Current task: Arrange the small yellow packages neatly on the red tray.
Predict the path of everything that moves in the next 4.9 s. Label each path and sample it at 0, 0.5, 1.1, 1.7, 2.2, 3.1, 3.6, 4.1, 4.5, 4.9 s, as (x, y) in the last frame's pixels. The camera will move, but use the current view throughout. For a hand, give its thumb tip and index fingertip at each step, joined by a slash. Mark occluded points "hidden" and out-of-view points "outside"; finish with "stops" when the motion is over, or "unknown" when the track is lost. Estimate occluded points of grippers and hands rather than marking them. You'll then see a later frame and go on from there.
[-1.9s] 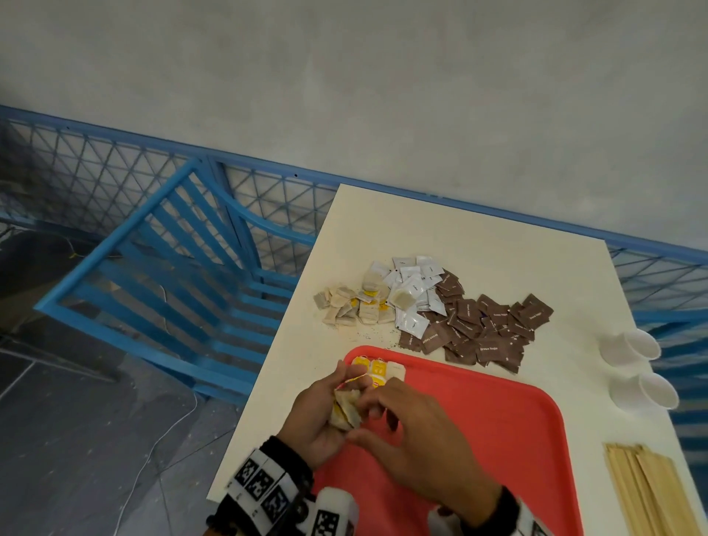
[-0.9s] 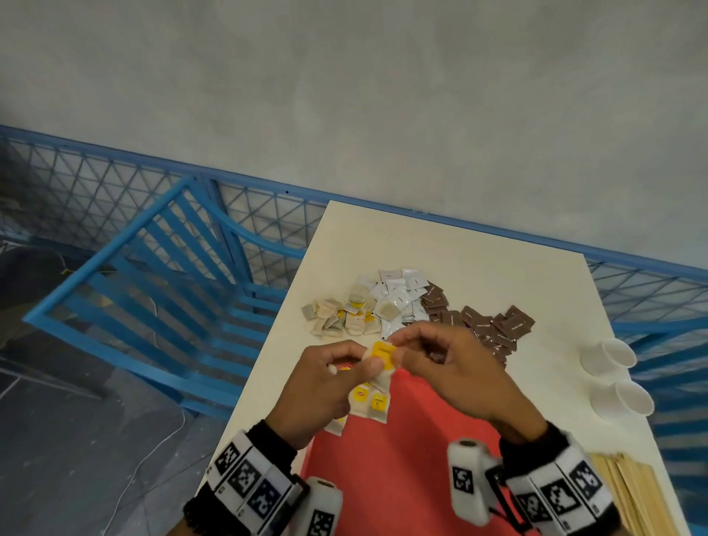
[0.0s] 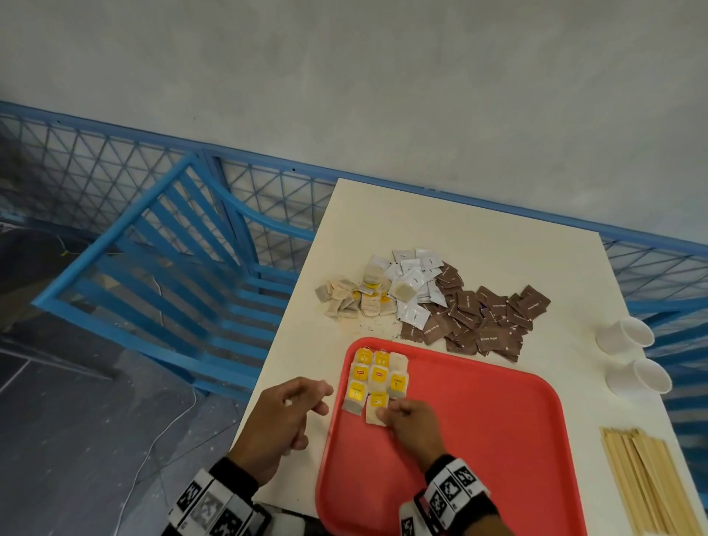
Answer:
tea bag with yellow tag: hidden hidden (374, 397) (438, 361) (419, 333) (396, 400) stops
tea bag with yellow TEA tag: hidden hidden hidden hidden hidden hidden hidden (386, 377) (413, 360) (400, 359)
handful of tea bags: hidden (293, 439) (372, 409) hidden hidden hidden hidden (381, 386) hidden hidden
left hand: (323, 383)/(333, 392) (311, 366)/(331, 386) (380, 354)/(401, 357) (442, 363)/(440, 361) (410, 332)/(407, 338) (361, 401)/(360, 403) (368, 397)/(362, 394) (357, 318)/(405, 342) (395, 335)/(414, 344) (395, 353)/(390, 342)
right hand: (377, 417)/(381, 423) (376, 405)/(393, 410) (379, 406)/(384, 399) (441, 365)/(444, 370) (427, 342)/(420, 339) (391, 407)/(400, 415) (404, 398)/(414, 410) (388, 409)/(388, 380) (430, 358)/(425, 363) (415, 392)/(411, 355)

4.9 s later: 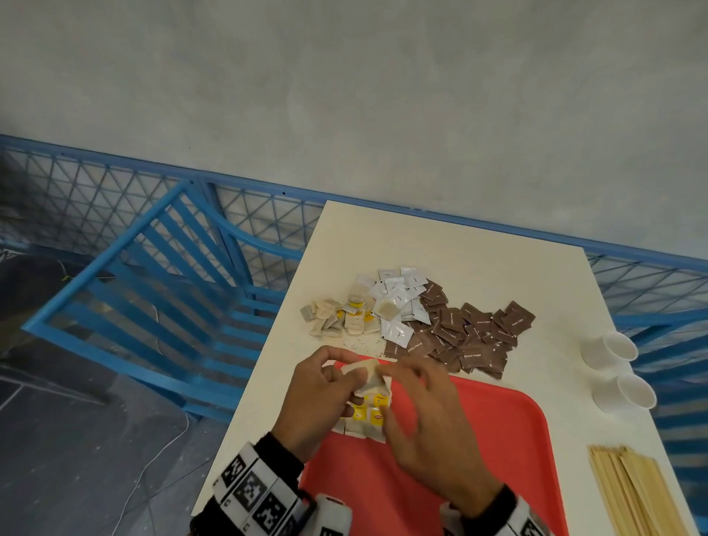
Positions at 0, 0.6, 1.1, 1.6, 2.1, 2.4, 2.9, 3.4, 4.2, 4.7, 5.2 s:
tea bag with yellow TEA tag: (368, 377) (383, 381) (384, 380) (408, 370) (381, 348) (372, 364) (336, 435) (333, 437) stops
plain beige tea bag: hidden hidden hidden (331, 374) (332, 347) (324, 358) (275, 439) (280, 426) (402, 390) (386, 379) (362, 439)
left hand: (364, 371)/(360, 360) (379, 374)/(384, 375) (375, 373)/(371, 379) (335, 357)/(335, 352) (380, 337)/(374, 342) (371, 359)/(365, 360) (298, 434)/(295, 443) (264, 368)/(308, 390) (407, 397)/(405, 376) (390, 384)/(388, 385) (340, 449)/(337, 438)
right hand: (382, 410)/(378, 372) (392, 389)/(391, 375) (383, 388)/(388, 384) (415, 375)/(412, 373) (380, 369)/(382, 359) (369, 372)/(367, 372) (334, 441)/(339, 447) (332, 424)/(352, 435) (413, 386)/(408, 384) (394, 377)/(391, 373) (365, 442)/(373, 454)

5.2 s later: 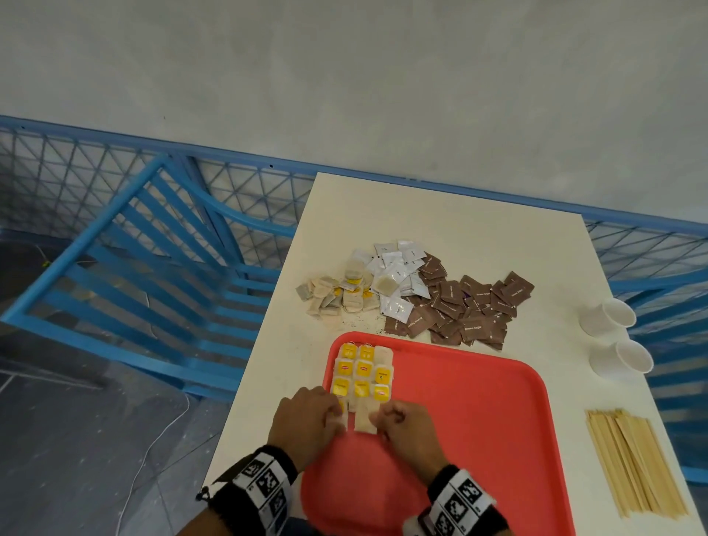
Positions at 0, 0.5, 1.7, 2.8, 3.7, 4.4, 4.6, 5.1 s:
tea bag with yellow tag: hidden hidden hidden hidden (430, 352) (417, 354) (398, 404) (380, 419)
handful of tea bags: (356, 296) (356, 296) (348, 291) (372, 369) (368, 389) (360, 342) (323, 361) (300, 382)
left hand: (345, 427)/(342, 416) (325, 431)/(331, 440) (316, 393)/(321, 396) (390, 326)/(411, 338) (391, 338)/(389, 359) (398, 337)/(397, 343) (360, 354)/(358, 366) (329, 366)/(334, 387)
right hand: (370, 418)/(378, 430) (362, 417)/(370, 427) (347, 293)/(347, 287) (367, 390)/(365, 326) (439, 346)/(442, 347) (414, 358)/(411, 369) (398, 406)/(402, 414) (381, 421)/(395, 424)

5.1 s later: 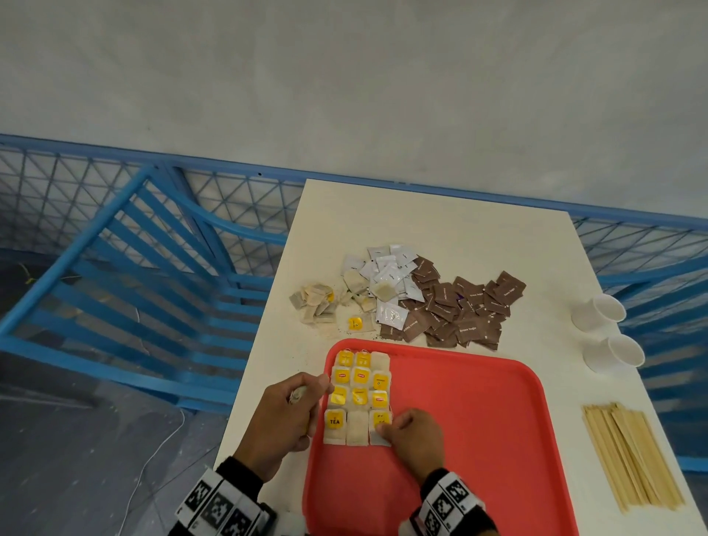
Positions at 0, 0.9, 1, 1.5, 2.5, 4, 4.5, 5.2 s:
tea bag with yellow tag: hidden (363, 426) (369, 424) (401, 362) (340, 455) hidden hidden (333, 446)
handful of tea bags: (298, 395) (361, 418) (366, 419) (358, 382) (266, 419) (356, 442) (359, 430) (347, 375)
left hand: (326, 377)/(332, 398) (359, 355)/(390, 385) (361, 354)/(395, 389) (401, 382)/(396, 368) (299, 403)/(304, 410) (353, 370)/(384, 410) (344, 360)/(381, 406) (399, 379)/(404, 365)
right hand: (381, 428)/(395, 431) (366, 432)/(372, 414) (371, 425)/(380, 418) (411, 369)/(404, 352) (344, 460)/(364, 469) (364, 447)/(365, 440) (372, 423)/(365, 420) (398, 374)/(388, 372)

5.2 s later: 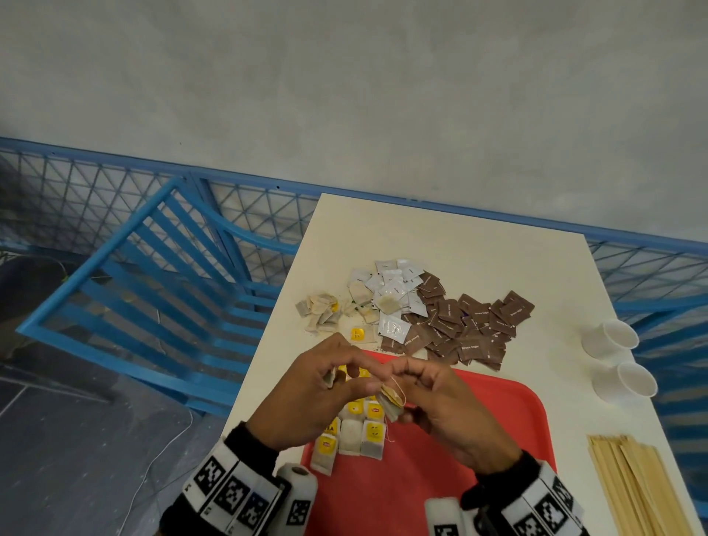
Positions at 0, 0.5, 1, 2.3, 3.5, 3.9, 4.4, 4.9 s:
tea bag with yellow tag: (391, 400) (389, 384) (405, 366) (358, 433) (343, 463) stops
tea bag with yellow tag: hidden hidden hidden hidden hidden (328, 416) (390, 393) (406, 358)
handful of tea bags: (331, 377) (346, 365) (351, 368) (288, 412) (284, 420) (323, 431) (352, 447) hidden
left hand: (380, 384)/(387, 372) (382, 358)/(380, 369) (393, 367)/(386, 368) (317, 406)/(320, 412) (314, 410)/(308, 424) (309, 361)/(367, 387) (359, 364)/(403, 411) (398, 350)/(394, 356)
right hand: (383, 381)/(374, 379) (390, 382)/(395, 373) (414, 360)/(404, 359) (359, 431)/(366, 446) (376, 448)/(376, 448) (374, 405)/(373, 407) (389, 394)/(391, 395) (416, 356)/(416, 337)

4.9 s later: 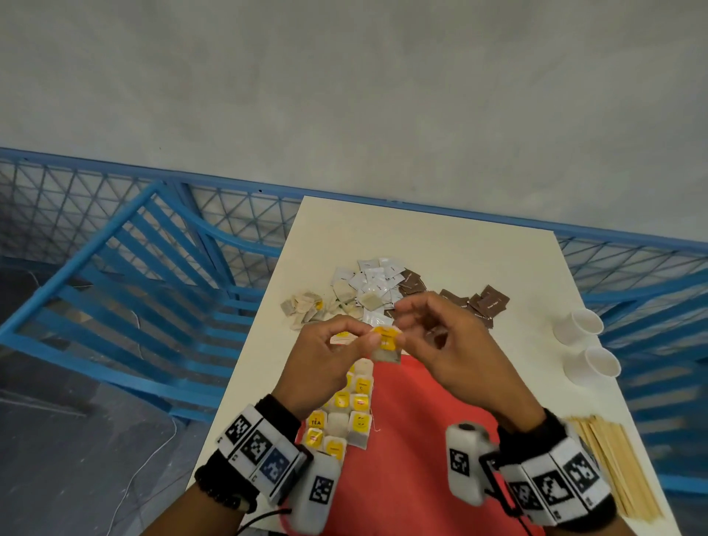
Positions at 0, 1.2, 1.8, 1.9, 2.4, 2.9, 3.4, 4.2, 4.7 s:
tea bag with yellow tag: (386, 343) (353, 455) stops
tea bag with yellow tag: hidden hidden (299, 426) (313, 418) (336, 441) (390, 384) (428, 375) (398, 362) (366, 367)
left hand: (378, 336)/(375, 342) (312, 461)/(315, 454) (293, 362)/(332, 387) (292, 351)/(340, 376) (325, 359)/(371, 387) (367, 358)/(396, 383) (415, 364)/(418, 367) (369, 340)/(370, 356) (365, 360)/(370, 365)
right hand: (396, 341)/(395, 323) (353, 464)/(363, 467) (336, 421)/(346, 415) (325, 431)/(329, 416) (346, 433)/(344, 435) (400, 383)/(400, 384) (428, 376)/(419, 370) (405, 354)/(398, 357) (391, 367)/(393, 350)

